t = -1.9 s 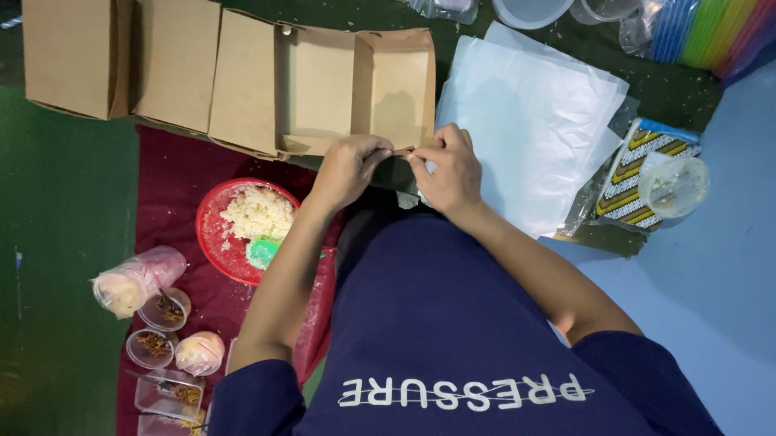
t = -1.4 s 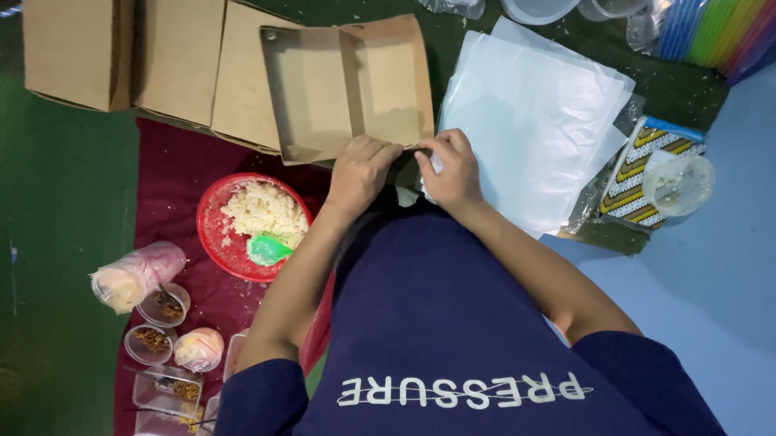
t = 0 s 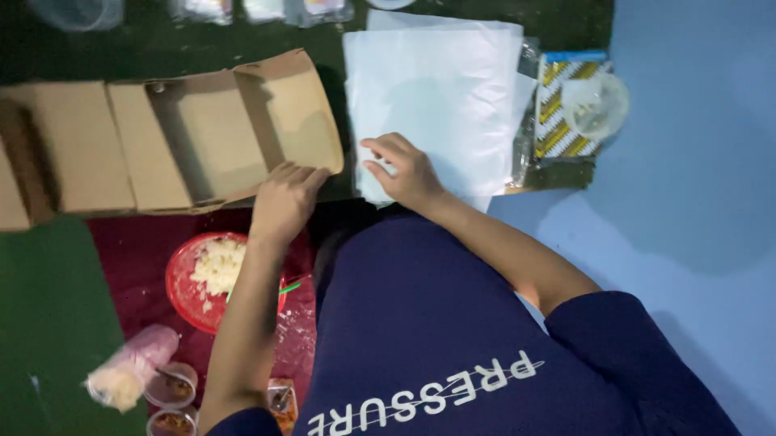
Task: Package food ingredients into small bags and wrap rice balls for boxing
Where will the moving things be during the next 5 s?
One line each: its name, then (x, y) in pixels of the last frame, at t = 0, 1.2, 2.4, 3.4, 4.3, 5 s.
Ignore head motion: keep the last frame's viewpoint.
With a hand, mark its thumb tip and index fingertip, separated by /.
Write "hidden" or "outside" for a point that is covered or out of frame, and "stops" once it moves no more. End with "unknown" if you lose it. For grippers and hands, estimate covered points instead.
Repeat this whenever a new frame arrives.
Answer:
open brown cardboard food box: (246, 131) (250, 147) stops
small clear plastic cup with rice residue: (597, 105) (371, 165) (189, 351) (237, 385) (234, 403) (247, 387)
left hand: (319, 179)/(328, 174) (382, 277)/(370, 268) (222, 371)/(179, 380) (283, 388)/(243, 425) (270, 419)/outside (280, 406)/(242, 427)
right hand: (366, 160)/(360, 142) (387, 182)/(399, 201) (207, 349)/(228, 357) (251, 368)/(267, 365) (251, 388)/(270, 380) (259, 375)/(274, 369)

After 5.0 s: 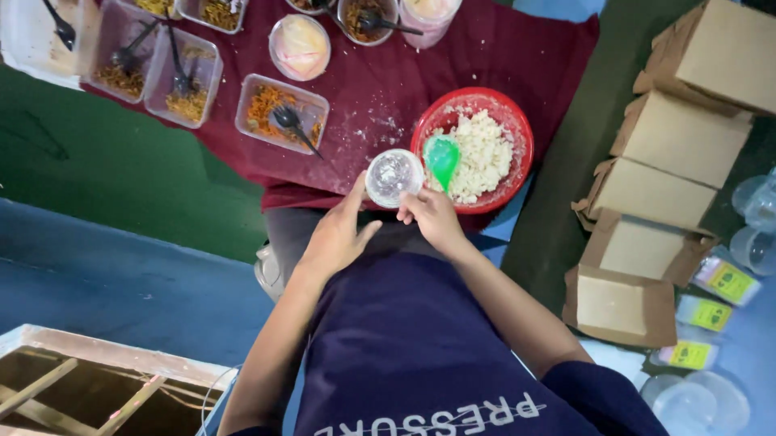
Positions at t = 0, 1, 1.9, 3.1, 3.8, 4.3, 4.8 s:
small clear plastic cup with rice residue: (395, 178) (375, 161) (366, 163) (358, 156) stops
left hand: (380, 226)/(366, 171) (291, 217)/(290, 222) (340, 152)/(342, 150) (324, 222)/(332, 203) (279, 221)/(287, 210) (259, 193)/(261, 189) (242, 121)/(239, 111)
right hand: (402, 194)/(400, 210) (384, 173)/(373, 187) (377, 175)/(370, 189) (430, 211)/(438, 208) (377, 211)/(379, 212) (353, 219)/(348, 220) (299, 181)/(306, 170)

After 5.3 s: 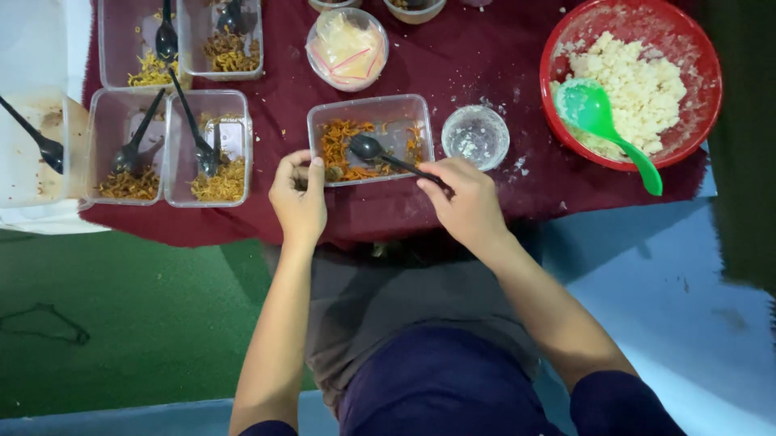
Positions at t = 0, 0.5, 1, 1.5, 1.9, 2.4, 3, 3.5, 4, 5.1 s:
small clear plastic cup with rice residue: (475, 138) (475, 138) (475, 138) (475, 138) (475, 138) (475, 138) (475, 138) (438, 131) (318, 114) (319, 119)
clear rectangular tub of orange shredded food: (370, 139) (370, 142) (288, 149) (26, 26) (33, 13) (80, 31) stops
black plastic spoon: (378, 151) (378, 161) (314, 153) (79, 38) (77, 23) (91, 32) stops
red bowl of rice: (630, 84) (630, 84) (630, 84) (630, 84) (630, 84) (630, 84) (630, 84) (627, 76) (523, 106) (468, 133)
green plastic rice scoop: (586, 107) (586, 107) (586, 107) (586, 107) (586, 107) (586, 107) (586, 107) (586, 107) (497, 142) (477, 130)
left hand: (314, 161)/(312, 156) (328, 171)/(327, 180) (251, 198)/(250, 205) (56, 91)/(55, 97) (46, 49)/(44, 59) (105, 75)/(108, 74) (447, 180)/(428, 113) (462, 165)/(433, 95) (351, 141)/(296, 84) (402, 159)/(399, 176)
right hand: (417, 179)/(417, 169) (420, 188)/(427, 154) (346, 171)/(354, 126) (137, 81)/(112, 14) (157, 78)/(143, 18) (315, 146)/(311, 101) (554, 157)/(573, 141) (568, 134)/(578, 137) (517, 178)/(509, 192) (519, 146)/(528, 131)

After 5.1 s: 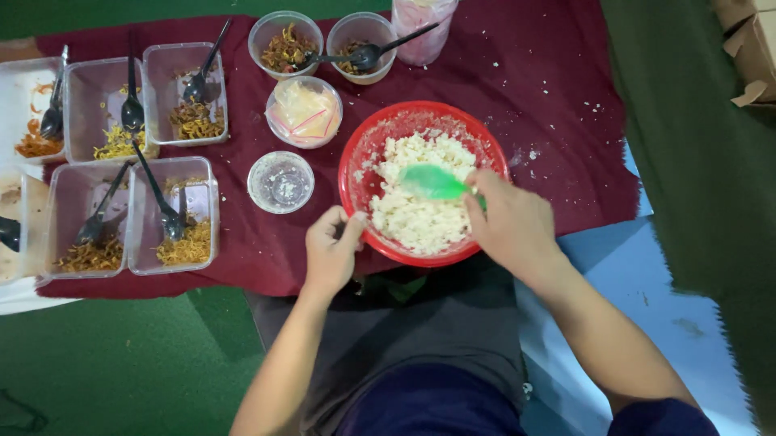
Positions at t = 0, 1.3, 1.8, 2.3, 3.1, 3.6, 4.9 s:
green plastic rice scoop: (429, 183) (418, 186) (399, 185) (399, 160) (373, 184) (383, 175) (451, 145)
left hand: (362, 215)/(360, 231) (347, 205)/(353, 220) (342, 203)/(352, 208) (338, 205)/(349, 209) (339, 207)/(349, 212) (339, 206)/(349, 214) (344, 206)/(354, 224)
right hand: (465, 197)/(472, 183) (451, 200)/(446, 184) (434, 200)/(426, 184) (432, 186)/(435, 185) (415, 198)/(409, 189) (423, 196)/(411, 174) (479, 164)/(486, 168)

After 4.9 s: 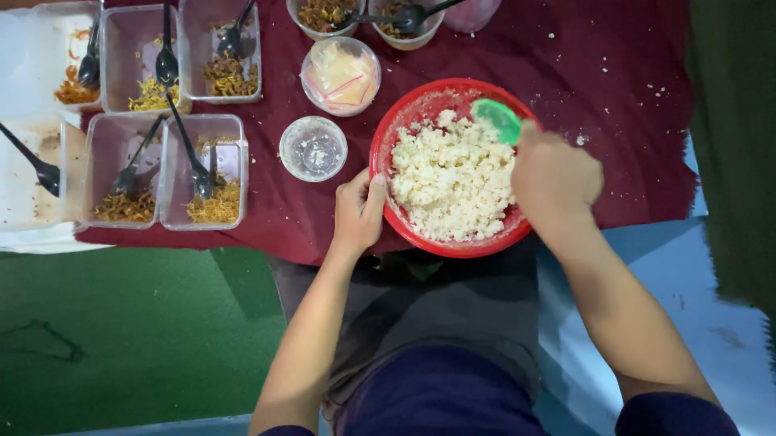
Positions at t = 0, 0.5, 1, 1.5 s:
green plastic rice scoop: (496, 120) (517, 144) (479, 141) (485, 151)
left hand: (378, 175)/(387, 195) (372, 176)/(377, 202) (372, 176)/(375, 205) (376, 177)/(367, 204)
right hand: (525, 142)/(532, 147) (550, 176)/(554, 165) (511, 170)/(510, 150) (517, 175)/(518, 173)

